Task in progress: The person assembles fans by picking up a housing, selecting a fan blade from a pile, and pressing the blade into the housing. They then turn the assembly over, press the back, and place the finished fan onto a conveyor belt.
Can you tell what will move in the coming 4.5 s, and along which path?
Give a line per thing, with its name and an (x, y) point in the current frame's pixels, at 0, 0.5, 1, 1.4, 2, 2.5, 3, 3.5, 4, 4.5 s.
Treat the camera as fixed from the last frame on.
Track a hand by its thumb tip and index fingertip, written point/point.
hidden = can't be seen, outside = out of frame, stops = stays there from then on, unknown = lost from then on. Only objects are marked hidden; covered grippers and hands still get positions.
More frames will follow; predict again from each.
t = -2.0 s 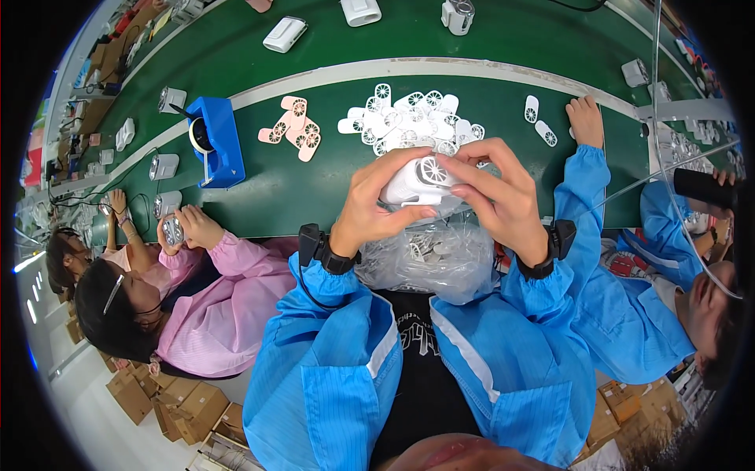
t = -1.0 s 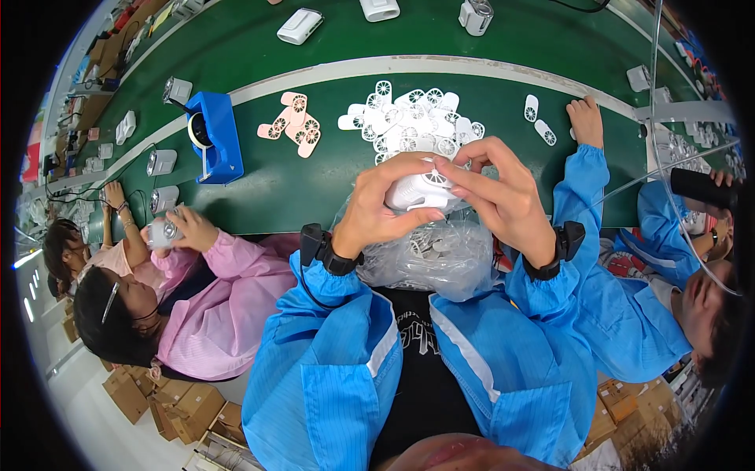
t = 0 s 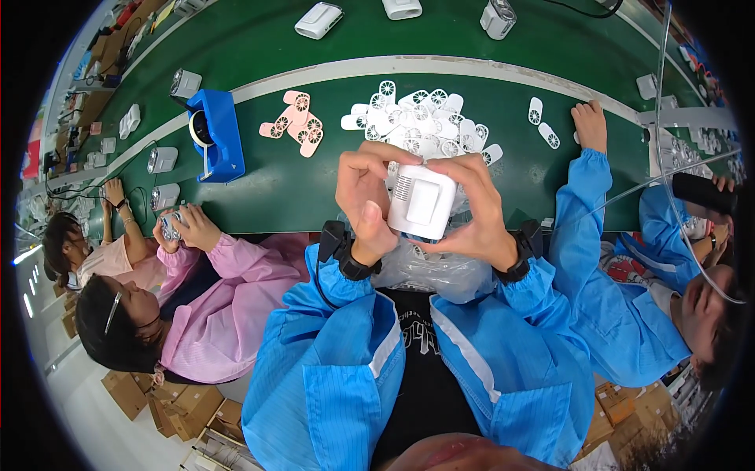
white fan housing: (421, 201) (415, 196) (416, 198) (413, 215) (500, 166) (488, 65) (508, 13) (540, 26) stops
white fan housing: (402, 6) (402, 6) (402, 6) (402, 6) (402, 6) (402, 6) (402, 6) (468, 6) (457, 5) (394, 89)
left hand: (372, 206)/(385, 162) (363, 199)/(376, 160) (360, 191)/(362, 152) (360, 196)/(362, 157) (420, 141)/(415, 102) (472, 107)/(458, 50) (433, 46)/(440, 20) (443, 6)/(469, 8) (424, 24)/(444, 3) (389, 107)/(380, 81)
right hand: (420, 233)/(431, 167) (412, 230)/(425, 161) (407, 224)/(426, 152) (405, 225)/(430, 160) (433, 185)/(457, 120) (456, 91)/(472, 61) (484, 25)/(510, 17) (438, 100)/(440, 76) (433, 112)/(432, 96) (448, 98)/(451, 88)

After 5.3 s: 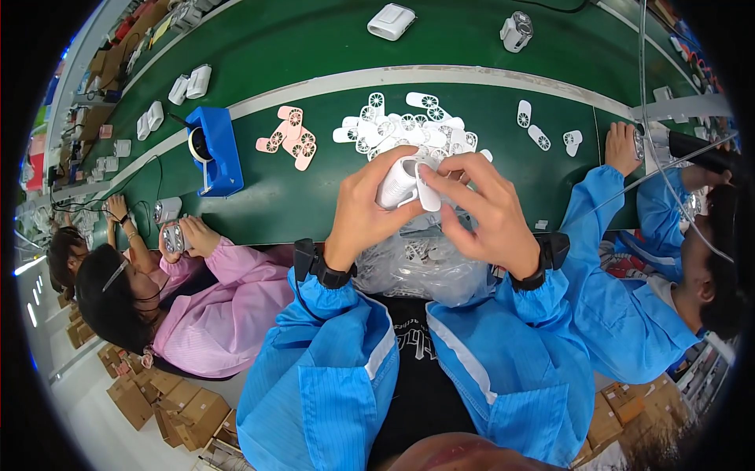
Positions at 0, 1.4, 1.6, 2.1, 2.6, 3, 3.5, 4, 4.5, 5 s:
white fan housing: (400, 185) (402, 211) (404, 213) (415, 210) (398, 236) (400, 249) (402, 234) (414, 187) (407, 51) (416, 22)
white fan housing: (390, 21) (390, 21) (390, 21) (390, 21) (390, 21) (390, 21) (390, 21) (390, 21) (390, 21) (478, 18)
left hand: (427, 201)/(415, 150) (429, 253)/(411, 176) (431, 246)/(412, 178) (399, 201)/(387, 148) (357, 240)/(373, 170) (366, 247)/(369, 189) (366, 237)/(368, 176) (373, 163)/(385, 133) (434, 74)/(406, 29) (425, 49)/(396, 2)
right hand: (447, 209)/(426, 178) (440, 219)/(425, 195) (439, 227)/(427, 190) (413, 235)/(430, 171) (413, 248)/(428, 186) (415, 257)/(426, 198) (412, 246)/(435, 186) (420, 213)/(450, 143) (436, 73)/(460, 46) (479, 32)/(495, 24)

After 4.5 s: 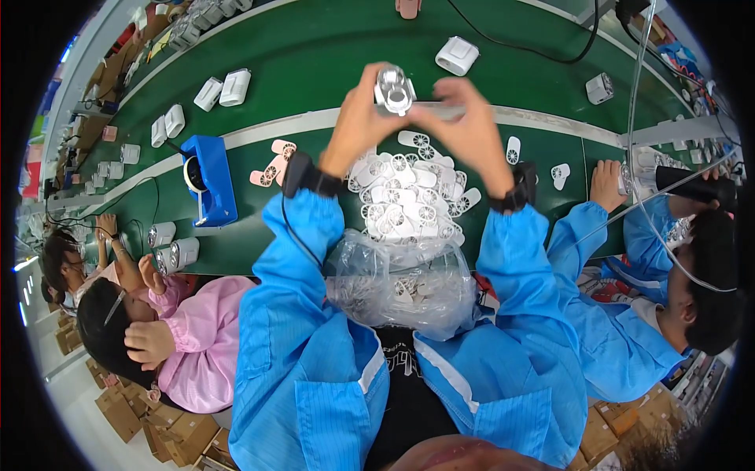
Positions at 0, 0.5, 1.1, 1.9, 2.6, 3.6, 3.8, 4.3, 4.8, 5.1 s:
white fan housing: (394, 91) (404, 64) stops
white fan housing: (457, 55) (460, 64) (347, 178) (383, 209) (393, 225) (382, 251) (378, 244) (376, 229) (392, 184) (392, 111)
white spoked fan blade plate: hidden hidden (417, 131) (419, 191) (414, 211) hidden hidden hidden hidden hidden
left hand: (415, 111)/(392, 67) (408, 87)/(384, 40) (359, 186)/(349, 156) (410, 231)/(389, 178) (420, 251)/(405, 188) (336, 251)/(354, 203) (334, 244)/(350, 200) (327, 220)/(346, 194) (423, 194)/(390, 152) (422, 134)/(398, 89)
right hand: (417, 111)/(441, 84) (459, 71)/(475, 62) (415, 138)/(415, 122) (416, 200)/(404, 176) (426, 230)/(412, 206) (396, 277)/(401, 214) (393, 275)/(399, 210) (388, 261)/(402, 194) (401, 197)/(410, 162) (442, 197)/(449, 166)

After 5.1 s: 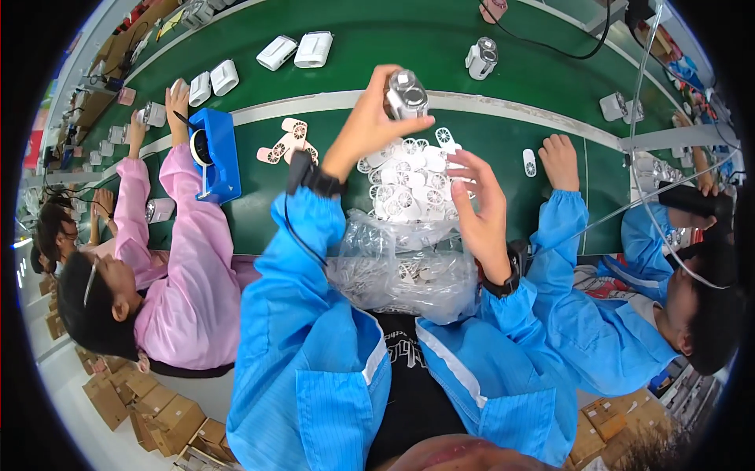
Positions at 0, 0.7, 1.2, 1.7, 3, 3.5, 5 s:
white fan housing: (405, 97) (475, 65) stops
white fan housing: (313, 49) (313, 49) (337, 44) (352, 45) (405, 198) (396, 212) (412, 236)
white spoked fan blade plate: hidden hidden (462, 170) (479, 175) (414, 175) (412, 200) hidden
left hand: (430, 121)/(408, 74) (401, 77)/(399, 38) (307, 74)/(346, 50) (332, 56)/(362, 32) (418, 209)/(401, 163) (418, 244)/(403, 177) (442, 264)/(425, 217)
right hand: (447, 184)/(455, 155) (469, 151)/(473, 152) (455, 172)/(467, 158) (475, 174)/(475, 170) (430, 190)/(423, 171) (423, 218)/(414, 195) (404, 182)/(370, 189)

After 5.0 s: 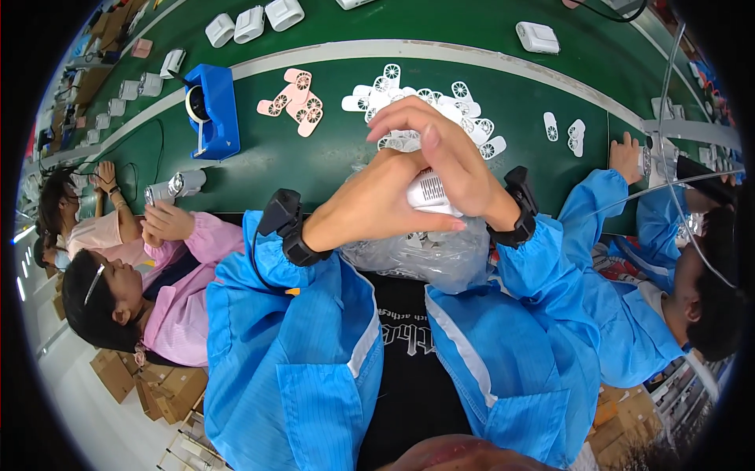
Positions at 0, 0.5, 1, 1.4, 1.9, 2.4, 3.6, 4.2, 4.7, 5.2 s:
white fan housing: (432, 192) (432, 192) (422, 189) (397, 219) (419, 193) (422, 171) (443, 156) (451, 102) (513, 16) (522, 26)
white fan housing: (353, 2) (353, 2) (353, 2) (353, 2) (353, 2) (353, 2) (353, 2) (353, 2) (353, 2) outside
left hand: (457, 228)/(441, 176) (454, 233)/(446, 162) (438, 232)/(439, 156) (388, 240)/(398, 210) (421, 212)/(419, 173) (374, 155)/(391, 105) (354, 148)/(389, 83) (390, 79)/(406, 51) (434, 12)/outside (458, 15)/outside
right hand: (423, 132)/(382, 140) (450, 94)/(384, 152) (419, 94)/(382, 143) (356, 275)/(360, 217) (379, 262)/(392, 169) (396, 213)/(450, 123) (412, 189)/(465, 118) (419, 155)/(464, 78) (512, 11)/(518, 31) (528, 22)/(539, 43)

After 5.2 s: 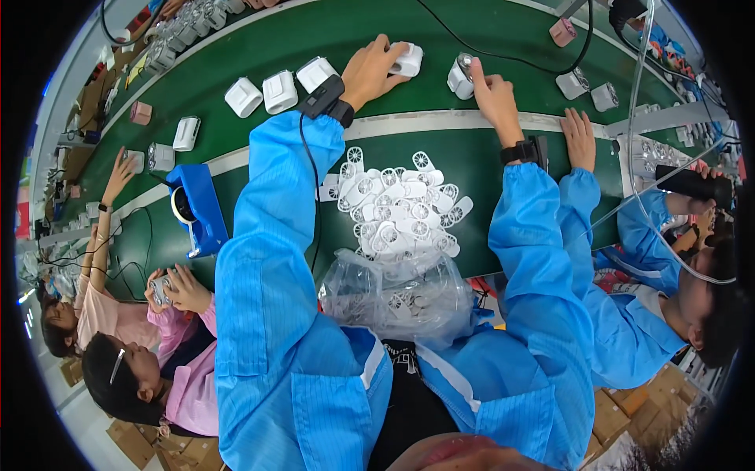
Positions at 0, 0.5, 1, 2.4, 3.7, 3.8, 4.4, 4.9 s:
white fan housing: (405, 60) (368, 107) (344, 239) (377, 313) (378, 286) (382, 283) (416, 181) (460, 69)
left hand: (402, 79)/(405, 50) (339, 62)/(380, 72) (367, 216)/(345, 185) (402, 255)/(368, 209) (342, 283)/(329, 221) (349, 271)/(338, 212) (409, 104)/(408, 106) (324, 179)/(330, 174)
right hand: (468, 69)/(483, 86) (419, 194)/(426, 182) (432, 187)/(434, 178) (394, 288)/(399, 229) (385, 292)/(395, 228) (389, 285)/(401, 221) (415, 165)/(423, 127) (442, 69)/(470, 56)

